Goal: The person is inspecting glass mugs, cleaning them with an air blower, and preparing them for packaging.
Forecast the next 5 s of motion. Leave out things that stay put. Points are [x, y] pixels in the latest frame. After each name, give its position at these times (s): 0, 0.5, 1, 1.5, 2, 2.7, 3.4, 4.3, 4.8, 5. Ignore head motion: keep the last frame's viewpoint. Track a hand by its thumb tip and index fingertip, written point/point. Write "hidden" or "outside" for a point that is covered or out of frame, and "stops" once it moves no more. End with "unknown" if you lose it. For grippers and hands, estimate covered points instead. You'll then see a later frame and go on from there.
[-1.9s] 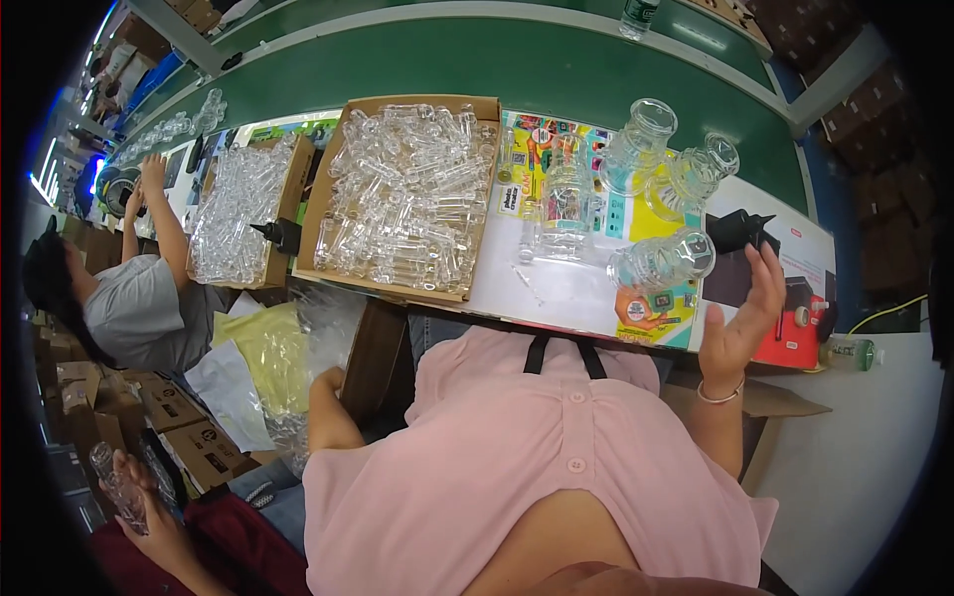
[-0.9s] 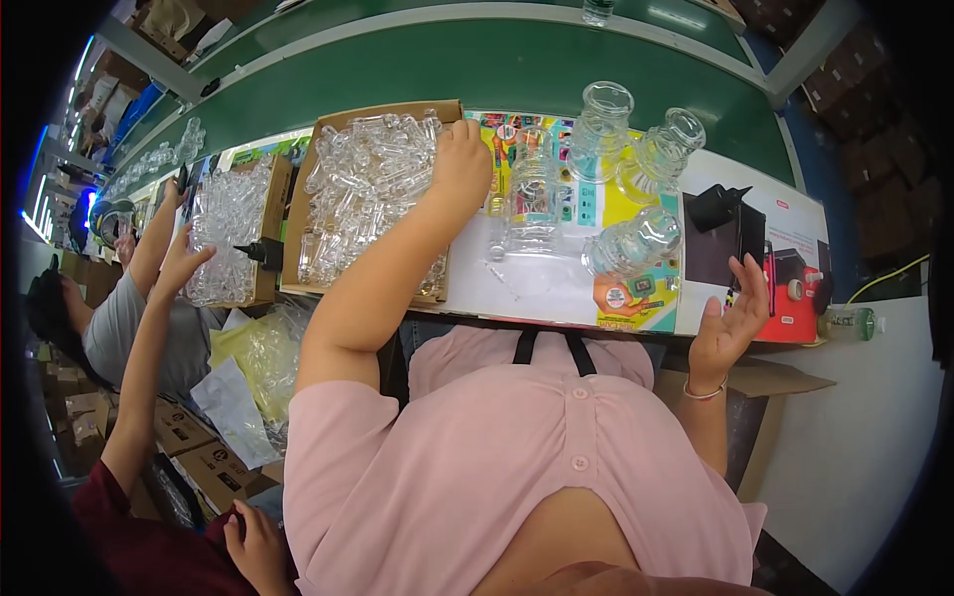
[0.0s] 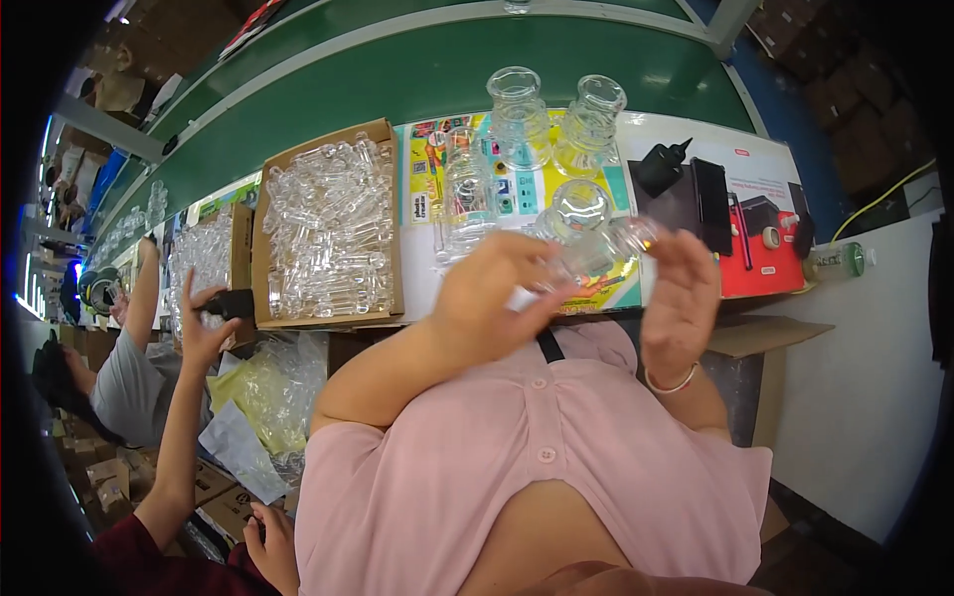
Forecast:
clear glass mug body: [572, 219] [568, 226] [554, 228] [559, 237] [551, 192] [610, 242] [584, 243] [594, 241] stops
clear glass mug with side piece: [468, 204] [468, 204] [468, 204] [468, 204] [468, 204] [468, 204] [468, 204] [438, 198] [430, 193] [444, 203]
small glass handle piece: [604, 250] [676, 288] [650, 296] [636, 295] [660, 289] [652, 272] [674, 273] [633, 276] stops
left hand: [558, 292]/[552, 273] [579, 264]/[561, 196] [570, 332]/[534, 188] [572, 328]/[539, 211] [578, 242]/[519, 151] [589, 340]/[611, 258] [594, 284]/[571, 269] [415, 226]/[418, 200] [397, 239]/[419, 213] [415, 243]/[411, 207]
right hand: [654, 301]/[686, 246] [709, 285]/[704, 232] [674, 309]/[668, 244] [641, 310]/[655, 256] [700, 294]/[687, 226] [681, 232]/[652, 194] [703, 258]/[695, 226] [652, 260]/[643, 233] stops

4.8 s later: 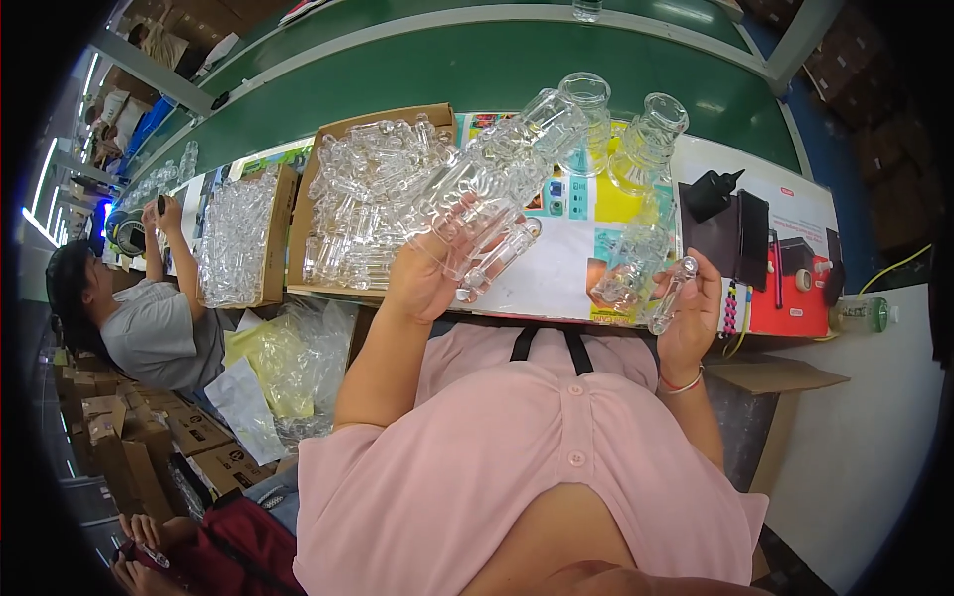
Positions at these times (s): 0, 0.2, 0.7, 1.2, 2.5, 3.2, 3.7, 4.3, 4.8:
clear glass mug body: [635, 256] [635, 256] [635, 256] [638, 239] [606, 256] [604, 264] [583, 308] [599, 250] [584, 236]
clear glass mug with side piece: [489, 182] [502, 194] [502, 201] [483, 198] stops
small glass handle piece: [672, 295] [674, 294] [704, 287] [677, 302] [656, 331] [638, 328] hidden hidden [540, 273]
left hand: [451, 221]/[475, 200] [467, 229]/[467, 193] [488, 241]/[495, 195] [630, 289]/[618, 233] [581, 331]/[558, 202] [605, 357]/[614, 271] [578, 361]/[579, 245] [586, 334]/[590, 268] [393, 210]/[385, 188]
right hand: [695, 283]/[690, 251] [694, 279]/[688, 251] [724, 274]/[718, 250] [699, 279]/[686, 258] [730, 312]/[694, 240] [686, 214]/[619, 219] [626, 292]/[626, 261] [601, 288]/[632, 239] [605, 263]/[627, 225]

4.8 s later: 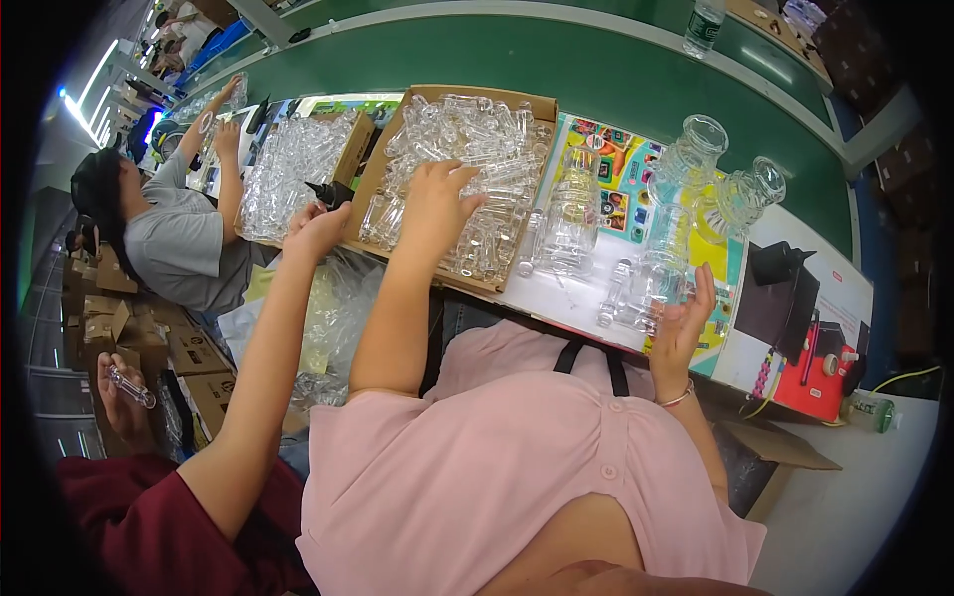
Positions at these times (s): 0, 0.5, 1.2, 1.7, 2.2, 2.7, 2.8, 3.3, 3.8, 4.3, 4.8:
small glass handle piece: hidden [571, 210] [641, 284] [636, 274] [605, 277] [655, 312] [659, 315] [661, 287] [668, 294] [674, 303] [669, 296]
black glue bottle with nozzle: [775, 264] [775, 264] [775, 264] [775, 264] [775, 264] [775, 264] [777, 261] [786, 317] [793, 304] stops
left hand: [479, 192]/[477, 167] [538, 213]/[528, 188] [613, 308]/[623, 256] [612, 295]/[615, 247] [604, 273]/[598, 230] [636, 315]/[640, 282] [638, 319]/[638, 286] [631, 304]/[628, 260] [640, 312]/[638, 265] [646, 324]/[643, 277] [643, 316]/[636, 270]
right hand: [676, 303]/[703, 271] [742, 337]/[750, 303] [767, 342]/[780, 321] [765, 336]/[780, 316] [746, 326]/[764, 304] [761, 293]/[799, 293] [763, 271]/[797, 273] [757, 338]/[783, 308] [815, 340]/[810, 282] [834, 311]/[808, 262] [833, 352]/[806, 275]

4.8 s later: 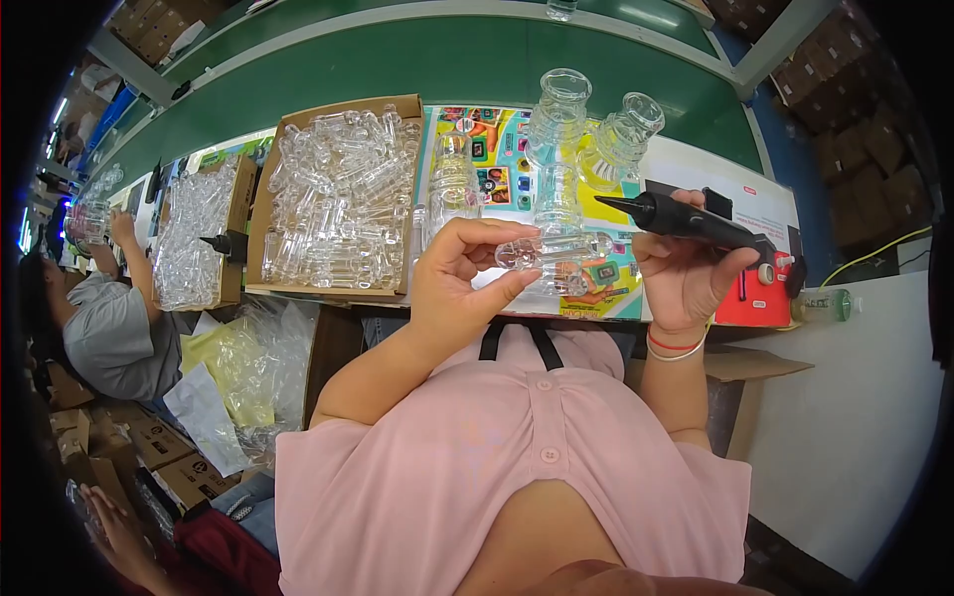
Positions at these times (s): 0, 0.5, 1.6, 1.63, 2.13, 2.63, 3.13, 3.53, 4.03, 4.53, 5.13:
small glass handle piece: [555, 250] [562, 243] [556, 231] [557, 231] [561, 233] [556, 239] [540, 258] [545, 293] [537, 295] [525, 277] [545, 275]
black glue bottle with nozzle: [690, 222] [699, 231] [685, 286] [686, 285] [702, 287] [702, 297] [668, 349] [669, 375] [651, 382] [661, 372] [705, 246]
left hand: [534, 278]/[513, 235] [539, 286]/[514, 249] [534, 288]/[501, 262] [534, 288]/[501, 262] [536, 289]/[507, 262] [532, 281]/[513, 256] [528, 276]/[531, 243] [537, 302]/[534, 235] [533, 310]/[528, 244] [520, 300]/[514, 241] [537, 295]/[525, 238]
right hand: [756, 258]/[703, 191] [752, 228]/[709, 178] [716, 305]/[701, 241] [716, 305]/[701, 241] [720, 298]/[696, 241] [702, 314]/[704, 257] [624, 393]/[672, 333] [639, 422]/[685, 379] [630, 396]/[668, 388] [630, 400]/[669, 373] [729, 244]/[720, 201]

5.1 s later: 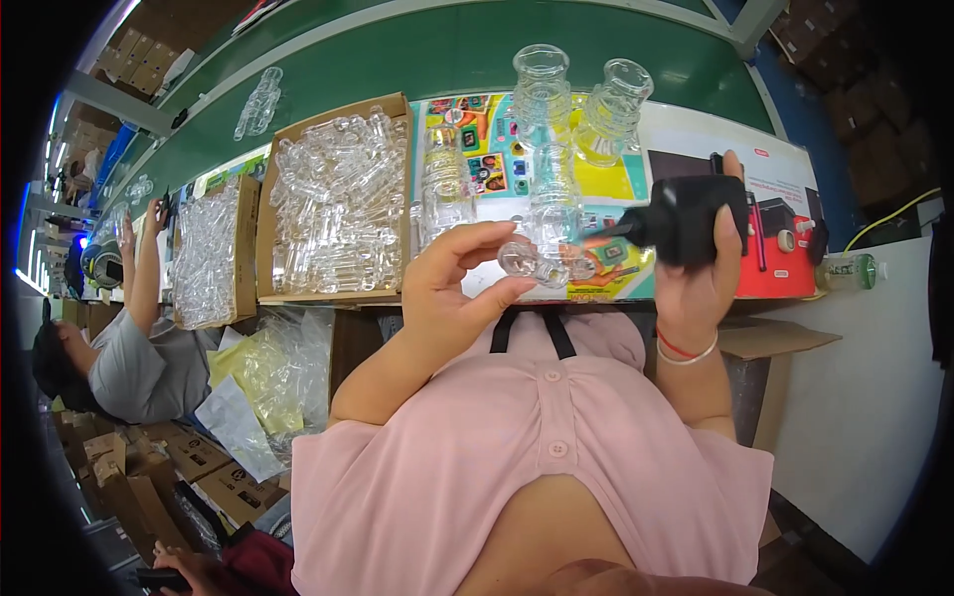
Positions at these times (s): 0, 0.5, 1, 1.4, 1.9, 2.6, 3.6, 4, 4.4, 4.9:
clear glass mug body: [553, 209] [553, 209] [553, 209] [553, 209] [553, 209] [573, 234] [562, 238] [569, 242] [553, 225] [529, 227]
small glass handle piece: hidden hidden hidden hidden hidden [494, 279] [477, 288] [516, 274] [505, 272] [492, 270]
small glass handle piece: [532, 264] [533, 255] [536, 261] [547, 256] [625, 255] [642, 277] [631, 285] [638, 272] [630, 263] [641, 260]
black glue bottle with nozzle: [690, 221] [727, 164] [696, 154] stops
left hand: [527, 285]/[507, 228] [521, 235]/[523, 209] [522, 234]/[529, 211] [542, 224]/[549, 217] [557, 235]/[554, 218] [555, 333]/[517, 201] [540, 341]/[503, 222] [561, 273]/[537, 229] [549, 254]/[514, 182] [558, 137]/[527, 81]
right hand: [733, 213]/[722, 165] [724, 175]/[724, 161] [685, 154]/[703, 150] [700, 162]/[736, 153] [646, 226]/[638, 207] [676, 271]/[653, 222] [642, 294]/[649, 248] [667, 248]/[653, 221] [652, 234]/[636, 213] [669, 234]/[653, 213]

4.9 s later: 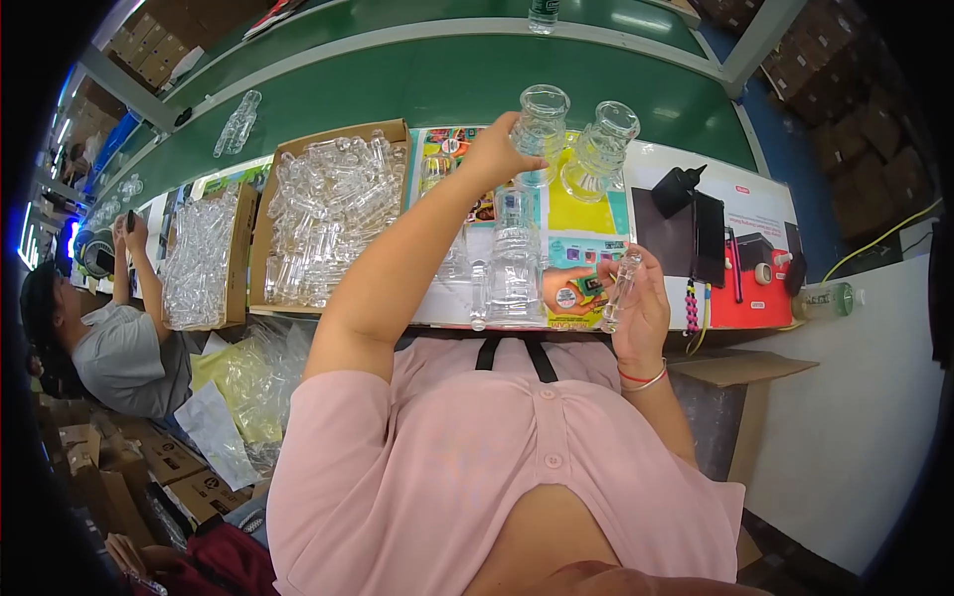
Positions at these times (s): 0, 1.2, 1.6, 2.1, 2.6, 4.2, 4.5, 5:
clear glass mug body: [537, 136] [520, 237] [591, 237] [527, 238] [521, 223] [513, 232] [559, 342] [490, 102]
small glass handle piece: [620, 291] [595, 293] [641, 276] [628, 283] [593, 293] [569, 268] hidden hidden
left hand: [547, 172]/[522, 117] [519, 297]/[512, 218] [532, 277]/[534, 215] [504, 285]/[542, 233] [526, 329]/[489, 216] [521, 340]/[466, 217] [511, 360]/[518, 272] [510, 127]/[461, 110]
right hand: [647, 267]/[633, 247] [606, 290]/[610, 251] [680, 255]/[657, 213] [666, 266]/[643, 222] [610, 296]/[613, 245] [568, 279]/[565, 240] [575, 302]/[572, 276] [586, 270]/[585, 252]

